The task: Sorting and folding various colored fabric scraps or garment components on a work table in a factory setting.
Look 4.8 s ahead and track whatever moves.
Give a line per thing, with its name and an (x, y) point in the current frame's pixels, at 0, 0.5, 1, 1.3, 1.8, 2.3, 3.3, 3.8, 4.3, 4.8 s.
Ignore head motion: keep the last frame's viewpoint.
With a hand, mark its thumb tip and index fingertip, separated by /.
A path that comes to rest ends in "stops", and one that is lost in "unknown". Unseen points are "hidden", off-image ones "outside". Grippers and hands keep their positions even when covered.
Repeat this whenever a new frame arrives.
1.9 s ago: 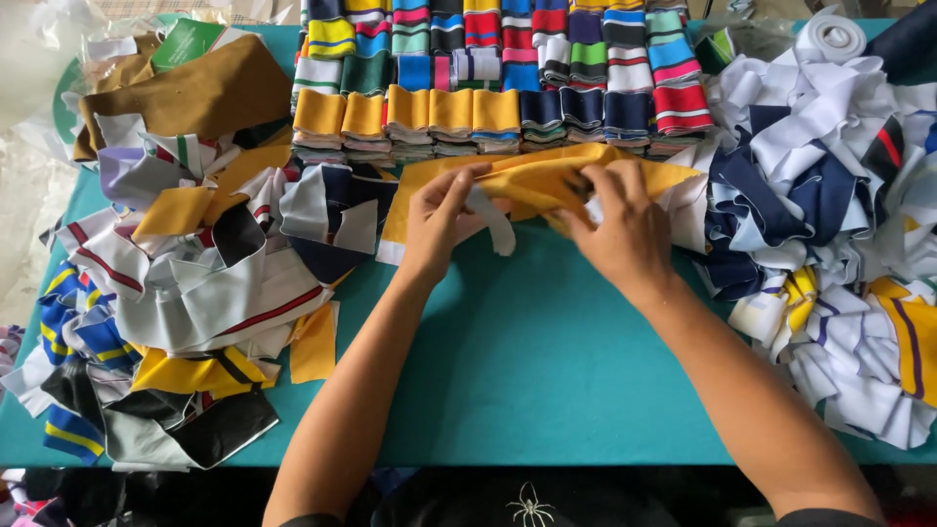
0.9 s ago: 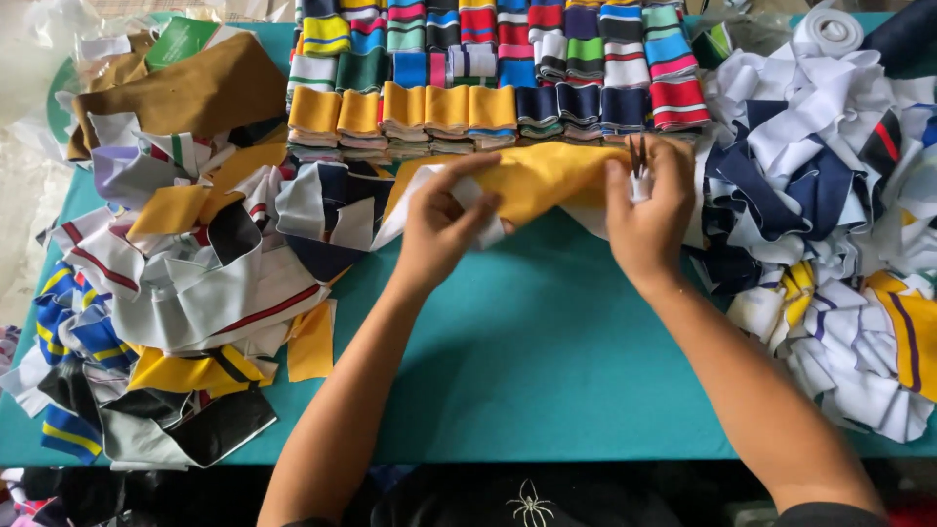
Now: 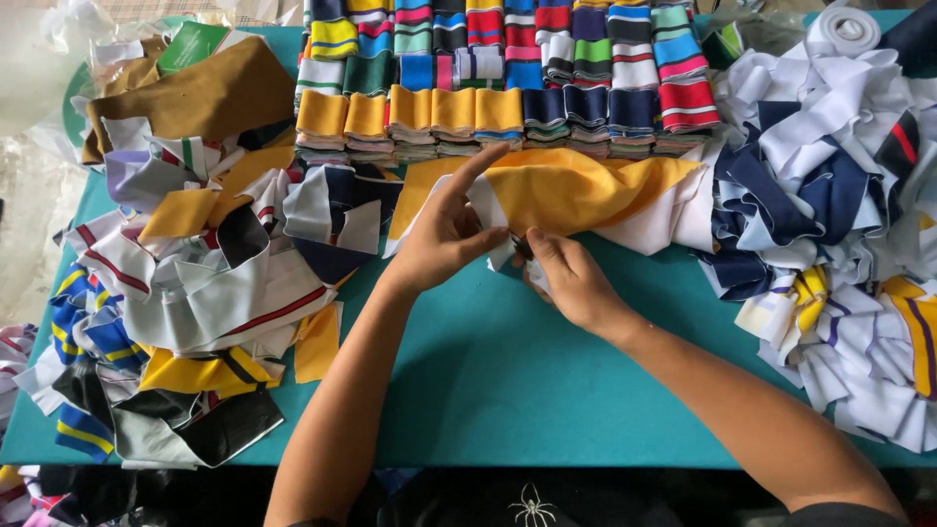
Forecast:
yellow fabric piece with white trim: (568, 192) (567, 192) (569, 191) (573, 191) (575, 190) (579, 191) (575, 189) (533, 188) (555, 194) (582, 188)
thread snips with white-wrapped handle: (530, 259) (535, 255) (538, 253) (544, 251) (546, 250) (547, 249) (550, 243) (633, 180) (614, 191) (566, 225)
left hand: (506, 238)/(499, 150) (522, 245)/(508, 147) (530, 249)/(516, 151) (536, 259)/(527, 162) (538, 270)/(534, 168) (539, 271)/(536, 169) (525, 244)/(516, 158) (424, 160)/(430, 124) (479, 201)/(483, 148) (487, 210)/(488, 163)
right hand: (530, 227)/(508, 266) (532, 224)/(550, 282) (532, 220)/(553, 280) (539, 211)/(553, 272) (545, 215)/(551, 275) (546, 214)/(551, 272) (558, 214)/(557, 253) (633, 184)/(625, 163) (594, 206)/(603, 168) (549, 216)/(537, 207)

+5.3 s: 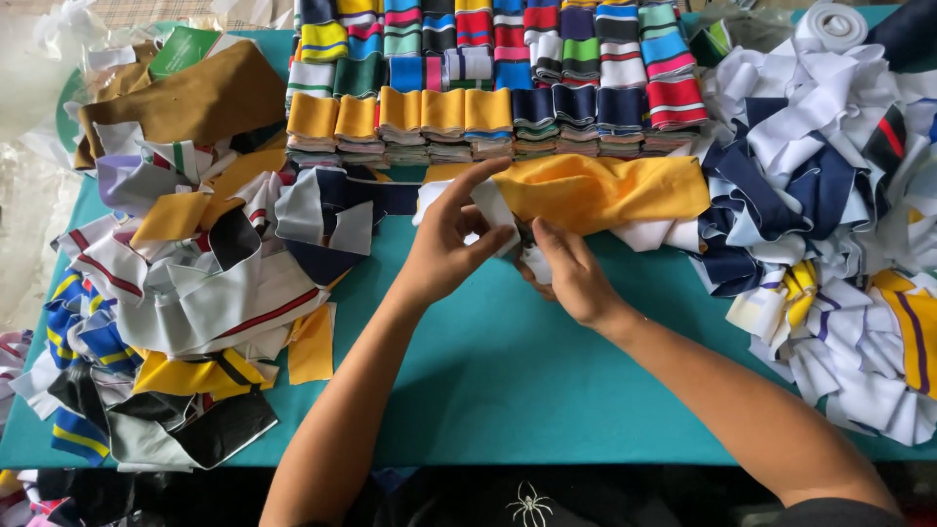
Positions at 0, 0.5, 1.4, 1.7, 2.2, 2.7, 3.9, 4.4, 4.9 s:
yellow fabric piece with white trim: (578, 193) (580, 193) (584, 191) (585, 190) (584, 187) (585, 188) (566, 232) (548, 223) (615, 176)
thread snips with white-wrapped handle: (531, 252) (537, 250) (541, 243) (540, 243) (545, 242) (545, 244) (701, 202) (710, 186) (560, 221)
left hand: (513, 234)/(508, 159) (524, 243)/(515, 167) (534, 256)/(525, 170) (533, 254)/(524, 167) (536, 261)/(528, 166) (538, 272)/(538, 174) (433, 208)/(444, 182) (387, 190)/(393, 156) (476, 184)/(482, 157)
right hand: (537, 208)/(518, 274) (537, 214)/(538, 265) (546, 203)/(552, 258) (539, 205)/(550, 261) (551, 200)/(555, 248) (545, 211)/(544, 261) (672, 228)/(645, 206) (688, 182)/(692, 155) (545, 239)/(552, 212)

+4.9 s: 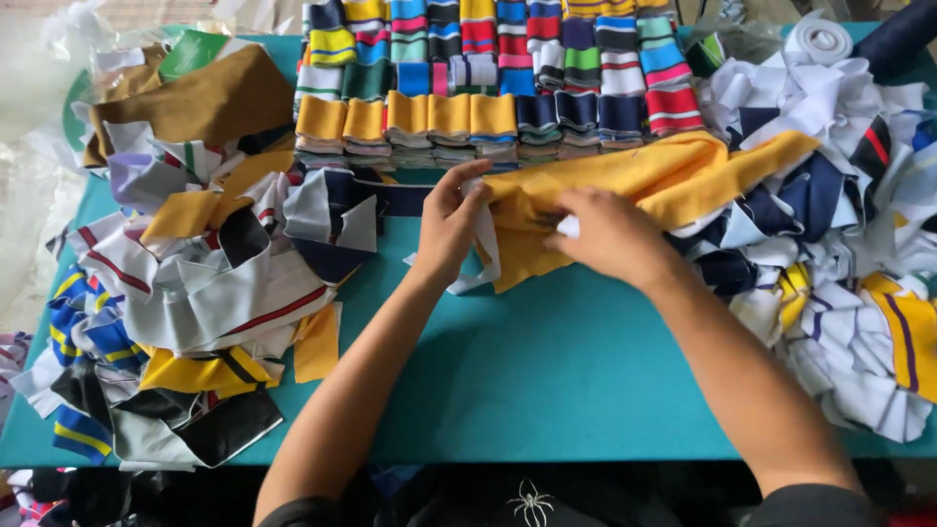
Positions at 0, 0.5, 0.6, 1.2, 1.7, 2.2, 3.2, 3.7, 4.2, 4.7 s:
yellow fabric piece with white trim: (615, 179) (587, 193) (632, 181) stops
thread snips with white-wrapped handle: (561, 222) (612, 158) (580, 188) (521, 254) (522, 243) (523, 242) (532, 242) stops
left hand: (479, 186)/(485, 160) (489, 209)/(485, 171) (492, 212)/(489, 172) (496, 218)/(488, 150) (508, 230)/(499, 159) (512, 236)/(503, 161) (522, 254)/(517, 170) (505, 218)/(508, 171) (502, 229)/(501, 162) (515, 242)/(514, 166)
right hand: (547, 240)/(553, 214) (599, 168)/(606, 142) (551, 192)/(554, 165) (520, 219)/(513, 266) (525, 211)/(516, 261) (521, 209)/(520, 256) (532, 207)/(536, 264) (535, 205)/(541, 268) (525, 207)/(525, 272) (529, 207)/(532, 269)

